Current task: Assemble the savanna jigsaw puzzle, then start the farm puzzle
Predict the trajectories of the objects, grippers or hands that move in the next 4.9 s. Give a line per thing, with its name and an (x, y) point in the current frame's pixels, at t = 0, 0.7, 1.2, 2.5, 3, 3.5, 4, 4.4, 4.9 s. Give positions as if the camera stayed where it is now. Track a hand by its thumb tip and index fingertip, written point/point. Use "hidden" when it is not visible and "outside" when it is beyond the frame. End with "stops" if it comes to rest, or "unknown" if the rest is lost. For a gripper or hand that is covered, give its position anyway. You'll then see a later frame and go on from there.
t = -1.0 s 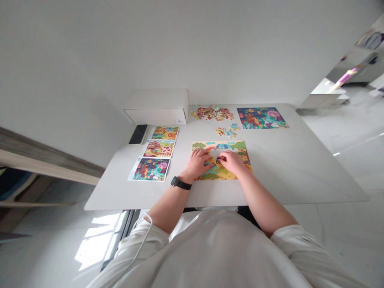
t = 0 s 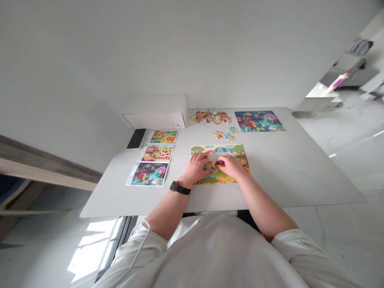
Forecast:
light blue and green puzzle piece: (229, 137) (229, 137) (229, 137) (227, 143) (221, 149) (218, 153) (220, 151) (219, 151) (229, 147)
left hand: (212, 170)/(212, 163) (207, 163)/(211, 161) (189, 143)/(192, 152) (202, 147)/(200, 154) (220, 153)/(215, 154) (214, 153)/(211, 155) (215, 152)/(211, 156) (214, 151)/(211, 156) (212, 150)/(210, 156)
right hand: (217, 166)/(217, 165) (219, 165)/(216, 163) (248, 147)/(246, 146) (228, 145)/(232, 145) (222, 153)/(226, 153) (221, 154)/(223, 155) (222, 153)/(224, 154) (223, 152)/(224, 154) (232, 147)/(232, 148)

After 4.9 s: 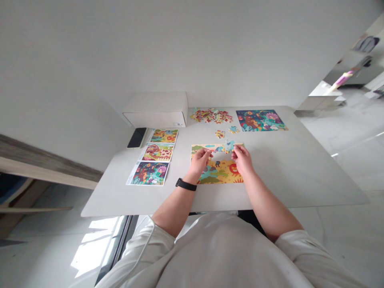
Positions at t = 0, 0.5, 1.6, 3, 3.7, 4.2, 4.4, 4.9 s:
light blue and green puzzle piece: (230, 146) (237, 143) (233, 153) (232, 155) (232, 154) (228, 152) stops
left hand: (212, 150)/(211, 156) (200, 145)/(199, 147) (214, 156)/(215, 155) (232, 168)/(235, 161) (225, 185)/(227, 165) (218, 168)/(222, 161) (205, 150)/(209, 150) (201, 147)/(203, 150)
right hand: (233, 146)/(234, 148) (241, 142)/(242, 143) (235, 154)/(234, 150) (236, 157)/(233, 154) (235, 158)/(232, 154) (232, 154)/(230, 151) (233, 150)/(231, 148) (223, 136)/(222, 132)

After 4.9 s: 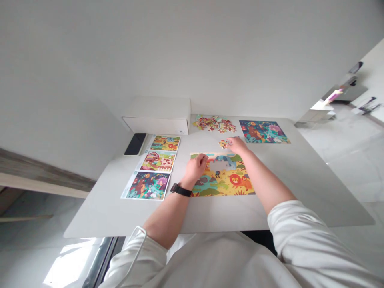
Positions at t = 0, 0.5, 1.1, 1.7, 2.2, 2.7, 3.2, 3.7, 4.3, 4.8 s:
yellow and orange puzzle piece: (224, 144) (227, 142) (222, 163) (217, 163) (217, 163) (216, 165) stops
left hand: (206, 157)/(207, 160) (209, 159)/(209, 160) (217, 164)/(213, 164) (216, 162)/(211, 165) (215, 161)/(210, 165) (209, 160)/(208, 161) (203, 163)/(206, 161) (206, 167)/(208, 165) (206, 167)/(208, 165) (214, 176)/(219, 168)
right hand: (226, 146)/(226, 141) (227, 141)/(231, 141) (227, 162)/(227, 161) (220, 168)/(222, 160) (223, 169)/(219, 158) (222, 169)/(217, 164) (220, 170)/(215, 167) stops

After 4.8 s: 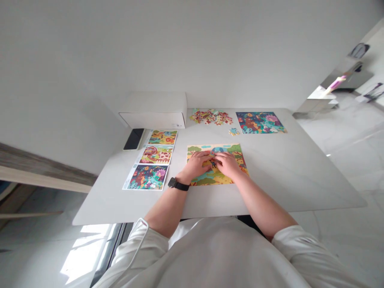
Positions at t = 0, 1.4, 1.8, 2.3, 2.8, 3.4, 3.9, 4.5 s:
light blue and yellow puzzle piece: (234, 131) (233, 135) (232, 144) (224, 151) (218, 152) (219, 152) (219, 153) (220, 158)
left hand: (210, 167)/(215, 159) (210, 162)/(213, 158) (210, 159)/(212, 152) (215, 151)/(211, 147) (217, 154)/(213, 156) (214, 153)/(212, 156) (211, 153)/(211, 152) (212, 161)/(214, 155)
right hand: (217, 161)/(211, 159) (233, 135)/(234, 132) (234, 146)/(235, 143) (227, 153)/(227, 150) (223, 157)/(221, 153) (223, 156)/(222, 150) (225, 158)/(221, 150) (225, 160)/(221, 157)

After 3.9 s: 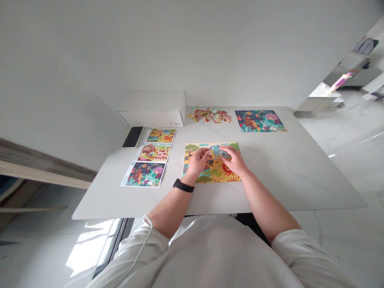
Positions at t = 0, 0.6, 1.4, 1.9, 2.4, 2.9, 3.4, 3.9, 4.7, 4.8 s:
left hand: (208, 151)/(209, 151) (209, 159)/(211, 153) (211, 163)/(213, 156) (212, 163)/(214, 157) (216, 168)/(218, 156) (209, 159)/(207, 149) (205, 155)/(204, 146) (209, 172)/(210, 159) (194, 179)/(192, 167) (198, 179)/(197, 167)
right hand: (222, 156)/(218, 148) (223, 158)/(218, 155) (222, 158)/(217, 155) (222, 158)/(216, 156) (219, 160)/(214, 154) (217, 156)/(219, 147) (217, 158)/(219, 148) (221, 158)/(226, 147) (226, 181)/(222, 168) (231, 180)/(227, 167)

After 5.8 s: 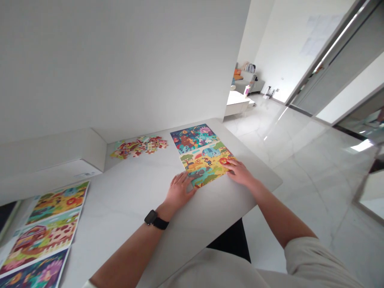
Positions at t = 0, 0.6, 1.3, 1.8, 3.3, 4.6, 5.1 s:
savanna jigsaw puzzle: (208, 163) (209, 163) (209, 162) (207, 158) (205, 156) stops
left hand: (195, 188)/(194, 179) (196, 187)/(195, 178) (197, 186)/(196, 177) (191, 180)/(191, 172) (193, 178)/(193, 169) (174, 179)/(177, 174) (129, 162)/(130, 156)
right hand: (227, 172)/(222, 165) (228, 171)/(222, 164) (230, 169)/(224, 164) (224, 166)/(219, 161) (225, 163)/(221, 158) (204, 167)/(201, 162) (164, 157)/(160, 150)

